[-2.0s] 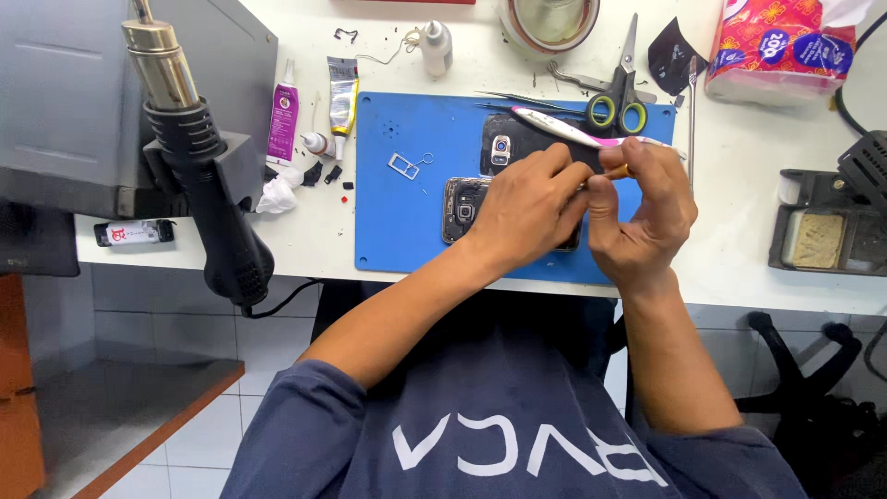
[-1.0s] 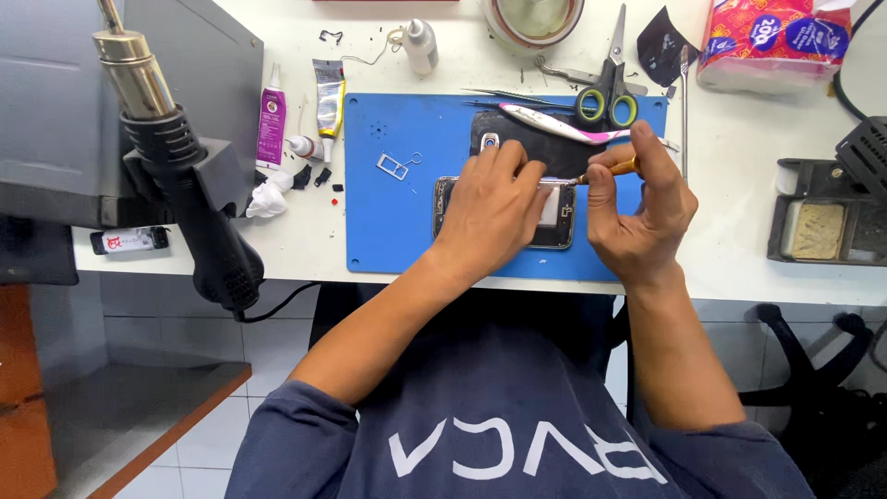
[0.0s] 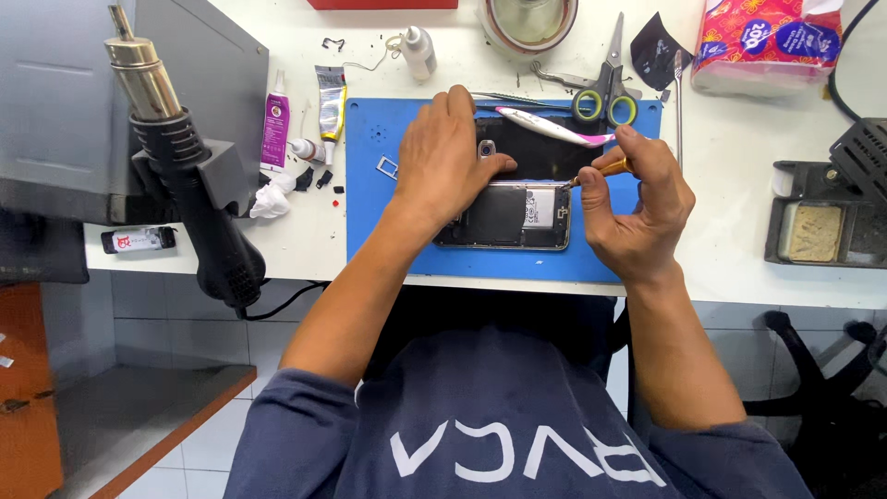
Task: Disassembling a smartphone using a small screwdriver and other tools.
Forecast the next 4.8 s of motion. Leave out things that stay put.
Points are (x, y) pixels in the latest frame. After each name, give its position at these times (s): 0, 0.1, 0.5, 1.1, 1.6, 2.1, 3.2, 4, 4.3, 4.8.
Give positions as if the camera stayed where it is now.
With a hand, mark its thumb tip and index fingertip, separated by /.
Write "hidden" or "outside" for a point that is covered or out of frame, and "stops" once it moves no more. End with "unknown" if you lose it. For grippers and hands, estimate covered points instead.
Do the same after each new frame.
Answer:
small gold screwdriver: (606, 169) (608, 169) (607, 165) (605, 163) (606, 162) (621, 169) (539, 129) (525, 135) (524, 116) (502, 121)
black phone back cover: (529, 148) (530, 149) (530, 150) (531, 147) (525, 151) (496, 151) (444, 158) stops
left hand: (513, 162)/(465, 123) (506, 155)/(470, 120) (495, 137)/(479, 114) (490, 133)/(480, 108) (484, 121)/(482, 115) (439, 121)/(445, 110) (422, 166)/(411, 142) (443, 174)/(432, 137) (443, 189)/(415, 124) (441, 193)/(426, 128)
right hand: (589, 165)/(621, 134) (591, 164)/(620, 132) (593, 158)/(629, 118) (588, 170)/(620, 123) (591, 169)/(628, 113) (603, 174)/(651, 113) (535, 125)/(575, 53) (514, 134)/(559, 55) (508, 126)/(507, 79) (489, 131)/(481, 110)

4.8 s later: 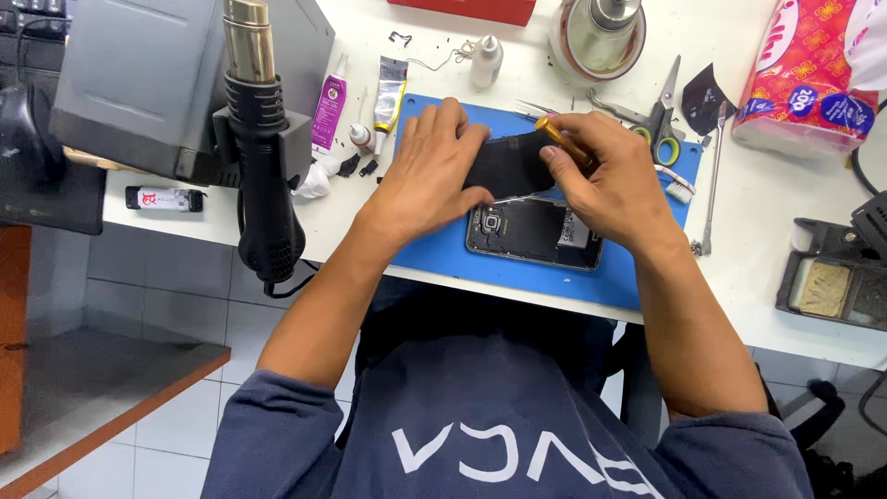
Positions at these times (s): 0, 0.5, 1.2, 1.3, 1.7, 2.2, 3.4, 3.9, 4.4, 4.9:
small gold screwdriver: (563, 140) (546, 145) (452, 146) (452, 149) (450, 160) (442, 158) (439, 143) (462, 120) (573, 169) (509, 200)
black phone back cover: (499, 166) (458, 192) (426, 187) (416, 176) (395, 155) (390, 151) (425, 165) (429, 160) (441, 156) (449, 156)
silver SIM card tray: (427, 166) (427, 166) (427, 166) (428, 167) (431, 171) (435, 171) (435, 160) (444, 153) stops
SIM ejector pin: hidden hidden hidden hidden (429, 177) hidden hidden (453, 147) stops
left hand: (484, 199)/(482, 135) (430, 187)/(436, 161) (396, 200)/(403, 192) (382, 192)/(389, 187) (368, 190)/(374, 186) (369, 187)/(372, 186) (431, 177)/(403, 152) (448, 196)/(409, 160) (452, 197)/(418, 162) (458, 199)/(428, 166)
right hand: (549, 147)/(545, 126) (542, 151)/(537, 137) (452, 157)/(445, 153) (465, 167)/(454, 154) (443, 182)/(444, 158) (448, 184)/(448, 172) (449, 161)/(444, 153) (453, 131)/(473, 143) (554, 173)/(553, 159) (497, 210)/(512, 162)

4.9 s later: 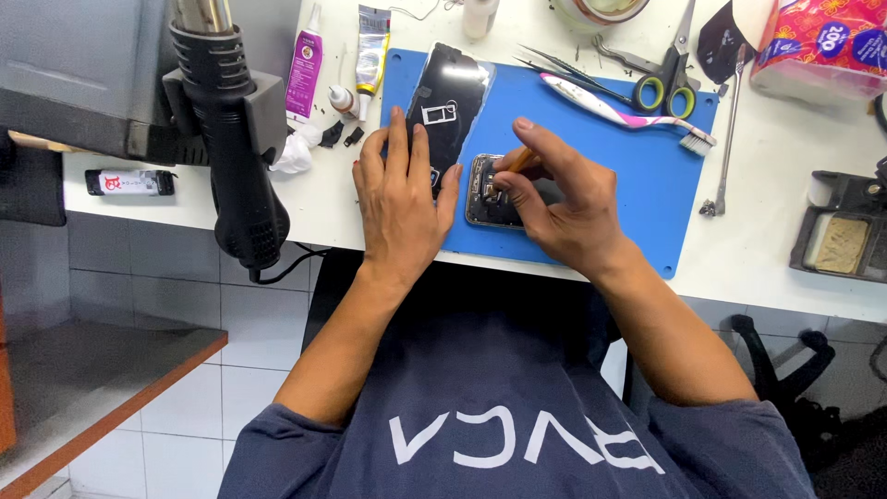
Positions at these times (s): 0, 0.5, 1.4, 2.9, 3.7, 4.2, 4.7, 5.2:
small gold screwdriver: (513, 162) (508, 167) (507, 175) (512, 171) (473, 204) (479, 190) hidden hidden
left hand: (456, 165)/(420, 129) (449, 162)/(418, 124) (431, 160)/(444, 158) (469, 205)/(478, 167) (456, 172)/(463, 180) (479, 202)/(494, 186) (483, 187)/(483, 183) (484, 189)/(484, 189)
right hand: (499, 174)/(517, 118) (495, 175)/(503, 135) (493, 181)/(497, 153) (499, 182)/(512, 133) (477, 198)/(456, 202) (486, 186)/(462, 180) (477, 184)/(459, 172) (473, 196)/(456, 180)

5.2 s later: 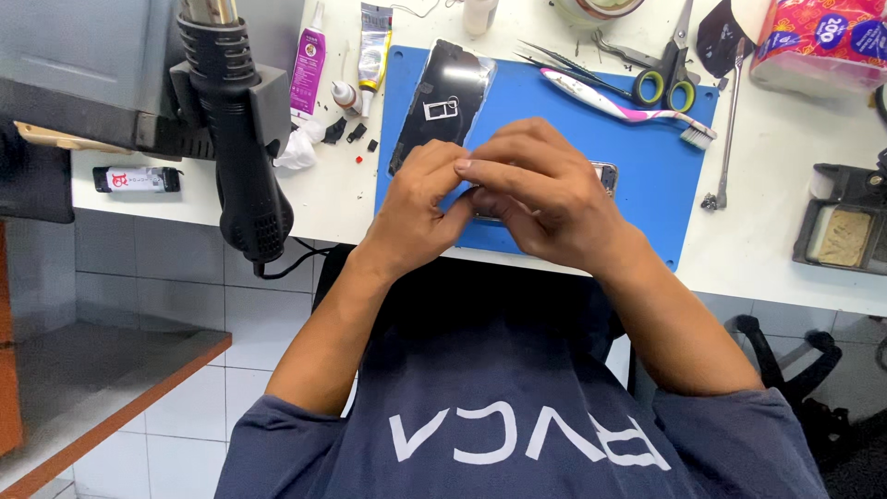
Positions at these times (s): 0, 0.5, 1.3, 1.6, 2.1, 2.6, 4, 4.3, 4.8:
small gold screwdriver: hidden hidden (489, 166) (491, 163) (493, 158) (495, 153) hidden hidden (468, 170)
opened smartphone body: (543, 190) (545, 188) (557, 187) (559, 186) (554, 187) (544, 192) (533, 179) stops
left hand: (485, 183)/(485, 183) (495, 189)/(470, 198) (487, 195)/(477, 197) (487, 206)/(489, 201) (489, 202)/(482, 206) (511, 228)/(490, 166) (499, 188)/(482, 173) (492, 216)/(475, 170) (477, 211)/(462, 181)
right hand: (473, 188)/(457, 172) (464, 191)/(457, 161) (466, 178)/(448, 163) (471, 181)/(458, 158) (489, 175)/(466, 161) (490, 180)/(475, 158) (471, 170)/(457, 144) (466, 172)/(457, 145) (472, 167)/(453, 132)

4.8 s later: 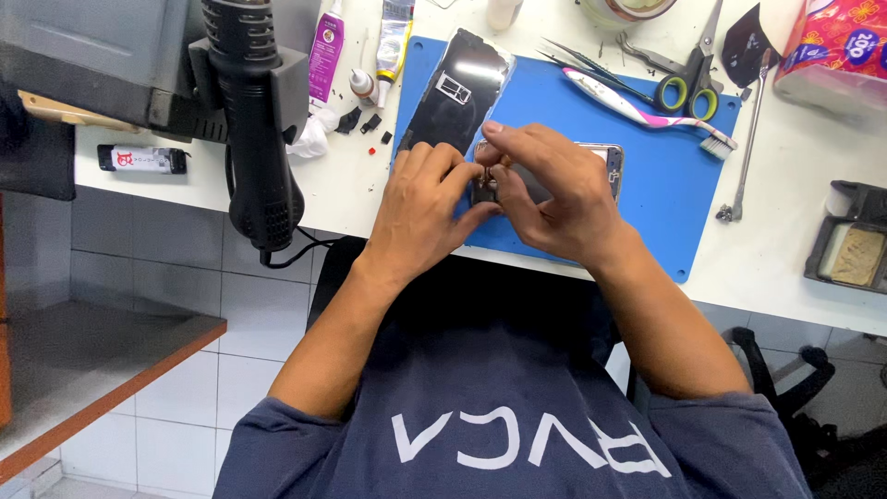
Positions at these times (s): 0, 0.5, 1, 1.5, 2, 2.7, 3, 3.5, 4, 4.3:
small gold screwdriver: (491, 166) (487, 154) (517, 153) (543, 134) (539, 143) (510, 180) (492, 194) (508, 183) (524, 173) (529, 170)
left hand: (491, 209)/(479, 178) (493, 208)/(478, 177) (483, 184)/(481, 177) (489, 166)/(488, 163) (472, 162)/(485, 143) (482, 179)/(486, 167) (476, 181)/(485, 167) (468, 179)/(485, 168) stops
right hand: (493, 164)/(478, 127) (494, 168)/(476, 131) (513, 161)/(513, 106) (540, 139)/(563, 78) (527, 152)/(547, 97) (495, 186)/(491, 152) (494, 196)/(477, 179) (506, 212)/(479, 206) (514, 183)/(506, 144) (523, 174)/(522, 127)

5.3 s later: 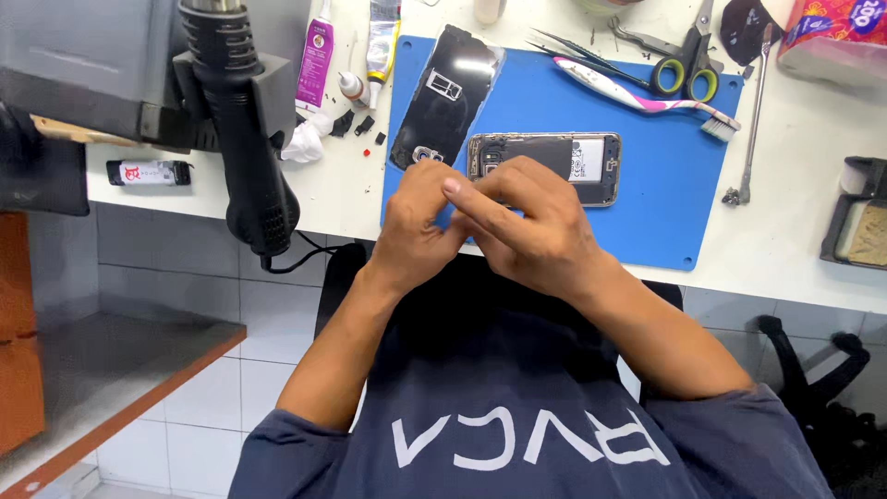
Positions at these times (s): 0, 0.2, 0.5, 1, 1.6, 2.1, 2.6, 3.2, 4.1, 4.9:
left hand: (480, 199)/(479, 195) (479, 209)/(492, 196) (485, 208)/(485, 198) (486, 194)/(473, 197) (492, 218)/(492, 210) (488, 197)/(480, 183) (482, 193)/(493, 191) (475, 195)/(488, 208) (485, 199)/(494, 198) (485, 203)/(485, 142)
right hand: (459, 204)/(443, 190) (459, 207)/(450, 199) (468, 207)/(448, 202) (476, 198)/(459, 190) (474, 198)/(452, 192) (476, 181)/(456, 166) (470, 182)/(452, 165) (465, 190)/(454, 183) (472, 188)/(456, 179) (481, 195)/(448, 195)

